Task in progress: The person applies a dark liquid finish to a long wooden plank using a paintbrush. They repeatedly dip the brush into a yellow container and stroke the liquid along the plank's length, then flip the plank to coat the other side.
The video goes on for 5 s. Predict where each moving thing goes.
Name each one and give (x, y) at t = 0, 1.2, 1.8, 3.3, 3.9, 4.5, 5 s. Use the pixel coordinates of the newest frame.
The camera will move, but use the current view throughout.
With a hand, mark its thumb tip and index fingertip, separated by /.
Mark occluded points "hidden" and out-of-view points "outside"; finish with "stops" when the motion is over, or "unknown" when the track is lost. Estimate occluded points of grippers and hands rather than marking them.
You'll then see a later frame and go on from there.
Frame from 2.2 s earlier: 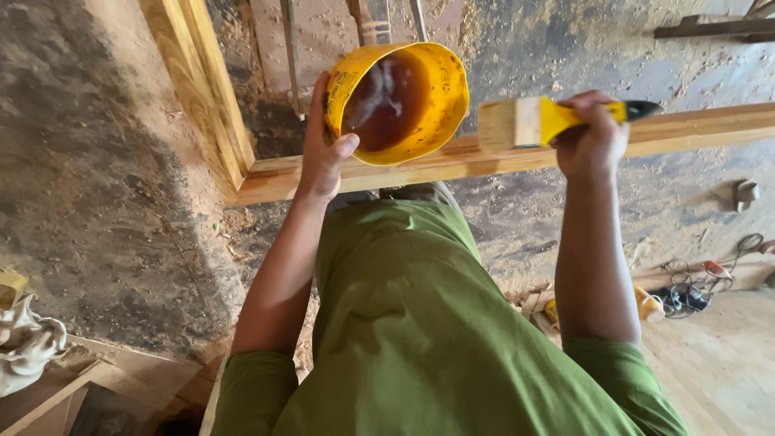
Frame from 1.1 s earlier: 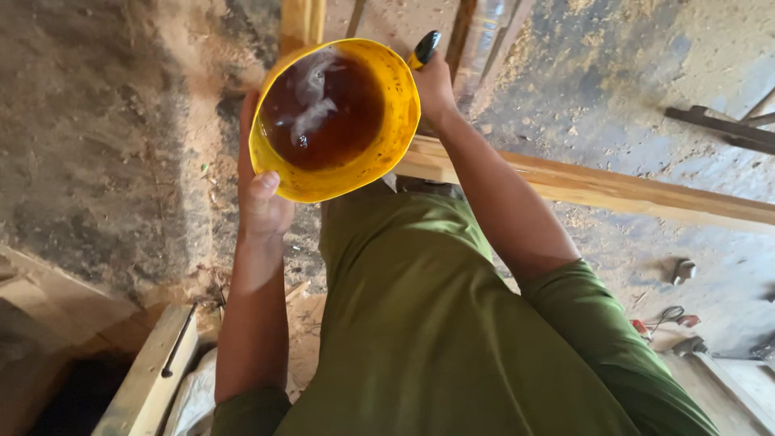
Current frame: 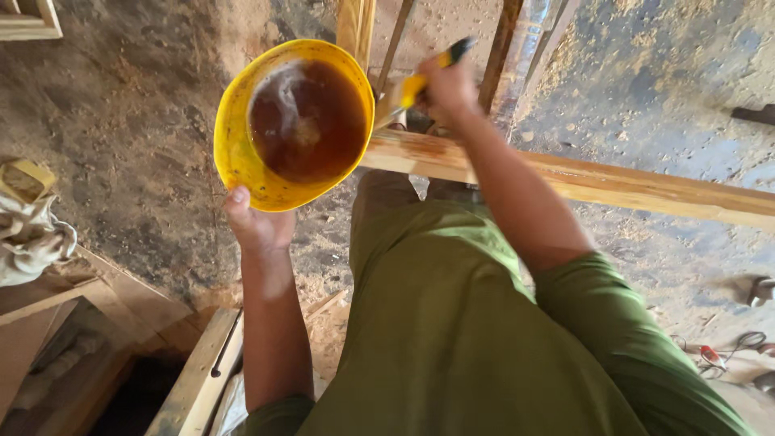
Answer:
yellow plastic container: (294, 125) (356, 108) (408, 97) (295, 130) (308, 109) (342, 98) (402, 112)
yellow-handled paintbrush: (412, 91) (564, 134) (529, 141) (465, 126) (430, 135) (431, 140) (641, 188)
left hand: (244, 186)/(257, 137) (298, 162)/(314, 116) (350, 145)/(367, 94) (241, 185)/(256, 136) (242, 155)/(261, 102) (273, 133)/(297, 74) (335, 146)/(356, 98)
right hand: (428, 67)/(433, 70) (571, 108)/(577, 111) (550, 124)/(556, 123) (470, 100)/(483, 98) (448, 114)/(464, 118) (447, 135)/(453, 142) (660, 167)/(655, 178)

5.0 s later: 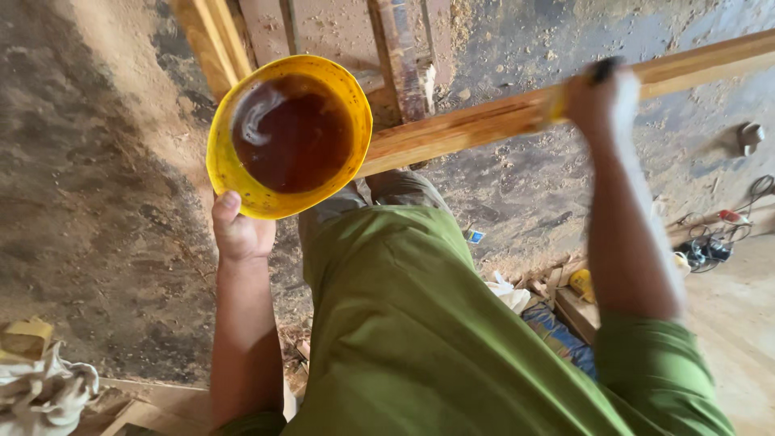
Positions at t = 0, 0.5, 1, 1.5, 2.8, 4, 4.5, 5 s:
yellow plastic container: (289, 137) (348, 129) (371, 133) (387, 121) (287, 181) (158, 252) (170, 255) (154, 266)
yellow-handled paintbrush: (561, 102) (563, 106) (516, 81) (607, 68) (511, 132) (316, 220) (301, 227) (337, 208)
left hand: (235, 196)/(243, 143) (297, 186)/(299, 132) (326, 190)/(324, 143) (347, 176)/(337, 125) (237, 245)/(243, 190) (107, 319)/(124, 252) (116, 319)/(131, 252) (107, 329)/(122, 264)
right hand: (567, 75)/(569, 87) (574, 77)/(584, 86) (514, 81)/(516, 81) (610, 44)/(610, 48) (519, 133)/(512, 133) (332, 236)/(329, 224) (314, 226)/(318, 223) (343, 211)/(345, 205)

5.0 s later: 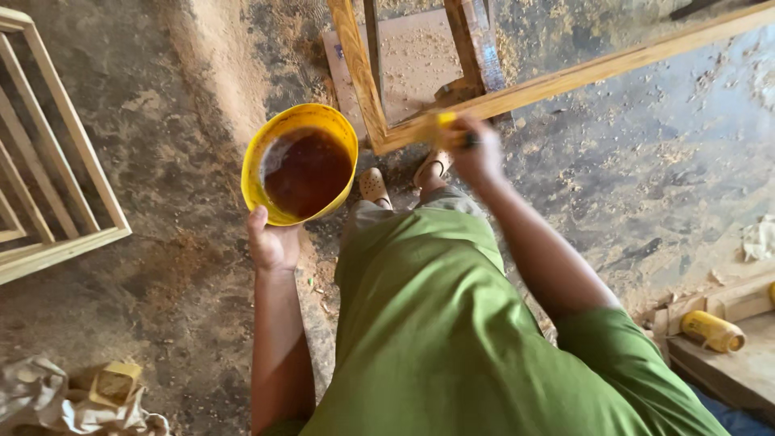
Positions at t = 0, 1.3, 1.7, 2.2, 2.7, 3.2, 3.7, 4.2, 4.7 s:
yellow plastic container: (299, 163) (377, 130) (428, 106) (447, 98) (420, 106) (389, 108) (397, 84) (412, 71) (362, 156)
yellow-handled paintbrush: (446, 128) (598, 85) (647, 13) (450, 72) (602, 26) (399, 82) (655, 17) (529, 93) (571, 170)
left hand: (262, 206)/(270, 171) (341, 162)/(339, 129) (398, 143)/(384, 110) (436, 146)/(412, 116) (410, 143)/(381, 120) (388, 138)/(353, 122) (386, 113)/(356, 92) (378, 97)/(372, 69) (317, 176)/(329, 142)
right hand: (451, 131)/(453, 124) (615, 77)/(612, 75) (642, 9)/(635, 15) (447, 58)/(455, 59) (592, 1)/(584, 4) (395, 58)/(400, 63) outside (542, 91)/(546, 84) (600, 169)/(599, 173)

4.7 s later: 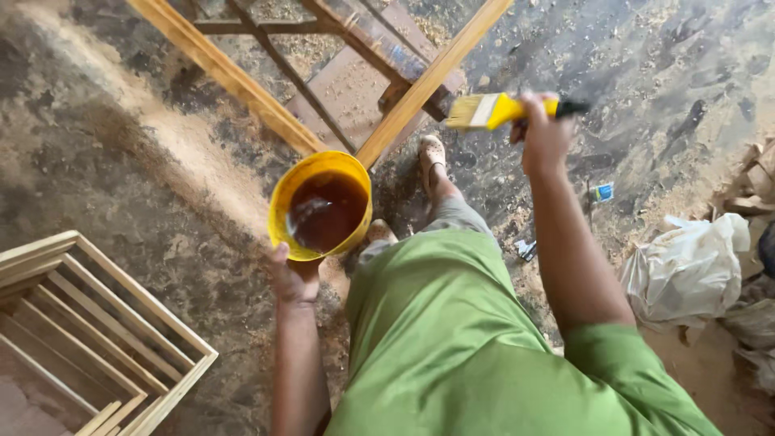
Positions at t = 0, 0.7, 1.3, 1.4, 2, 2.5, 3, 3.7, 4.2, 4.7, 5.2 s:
yellow plastic container: (320, 206) (367, 240) (395, 238) (390, 240) (361, 261) (342, 268) (331, 269) (338, 273) (357, 255) (377, 224) (400, 211)
yellow-handled paintbrush: (506, 110) (413, 226) (446, 217) (452, 219) (425, 249) (391, 222) (469, 122) (455, 126) (438, 132) (423, 171) (476, 86)
left hand: (287, 244)/(290, 209) (344, 276)/(322, 239) (379, 267)/(349, 240) (374, 269)/(346, 242) (338, 286)/(323, 253) (319, 294)/(317, 262) (305, 312)/(310, 286) (316, 321)/(309, 286) (337, 299)/(322, 265) (358, 265)/(346, 235) (385, 247)/(365, 217)
right hand: (529, 93)/(532, 97) (422, 226)/(423, 219) (473, 219)/(464, 209) (480, 228)/(471, 214) (450, 262)/(455, 251) (411, 229)/(409, 225) (463, 145)/(461, 147) (450, 150)/(450, 148) (454, 149)/(454, 156) (439, 173)/(437, 167) (478, 111)/(475, 106)

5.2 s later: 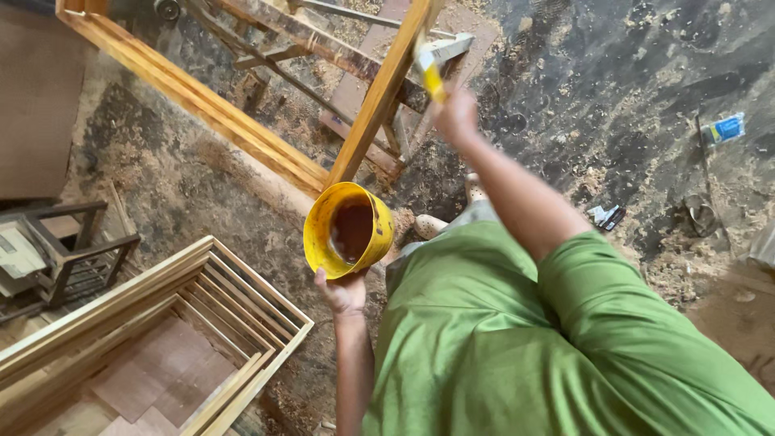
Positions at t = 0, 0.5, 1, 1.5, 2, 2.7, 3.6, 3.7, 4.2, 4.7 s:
yellow plastic container: (348, 231) (347, 224) (353, 187) (381, 158) (412, 147) (403, 146) (435, 86) (439, 82) (459, 73) (493, 57)
yellow-handled paintbrush: (432, 80) (455, 61) (406, 139) outside outside outside outside outside outside outside
left hand: (320, 271)/(323, 238) (317, 264)/(325, 233) (322, 224)/(335, 200) (355, 202)/(362, 178) (388, 185)/(379, 166) (378, 185)/(380, 166) (413, 129)/(405, 112) (418, 120)/(409, 105) (451, 114)/(438, 106) (481, 96)/(452, 95)
right hand: (439, 107)/(438, 101) (455, 88)/(456, 84) (426, 153)/(419, 142) (502, 27)/(501, 30) outside outside outside outside outside outside

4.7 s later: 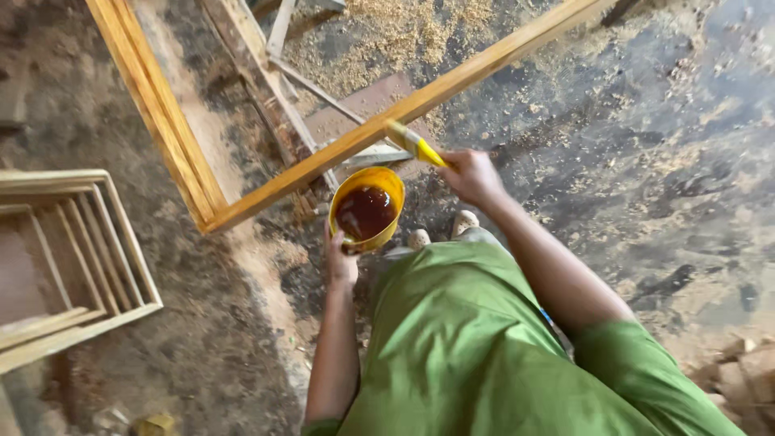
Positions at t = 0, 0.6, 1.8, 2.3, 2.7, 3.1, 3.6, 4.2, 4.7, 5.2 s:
yellow plastic container: (367, 210) (393, 210) (400, 178) (409, 183) (406, 192) (409, 186) (420, 184) (482, 147) (528, 131) (536, 126)
yellow-handled paintbrush: (425, 151) (419, 206) (490, 128) (586, 69) (421, 154) (584, 61) (483, 120) (526, 99) outside (645, 11)
left hand: (339, 234)/(331, 215) (374, 227)/(361, 192) (373, 206)/(380, 193) (386, 216)/(382, 194) (384, 222)/(380, 200) (385, 222)/(381, 199) (392, 214)/(394, 198) (459, 177)/(452, 157) (509, 157)/(494, 145) (520, 150)/(503, 138)
right hand: (441, 169)/(437, 152) (439, 214)/(444, 216) (502, 146)/(498, 130) (581, 90)/(582, 82) (441, 164)/(435, 156) (580, 84)/(582, 76) (497, 134)/(498, 139) (540, 106)/(533, 93) (683, 25)/(686, 11) (656, 35)/(654, 27)

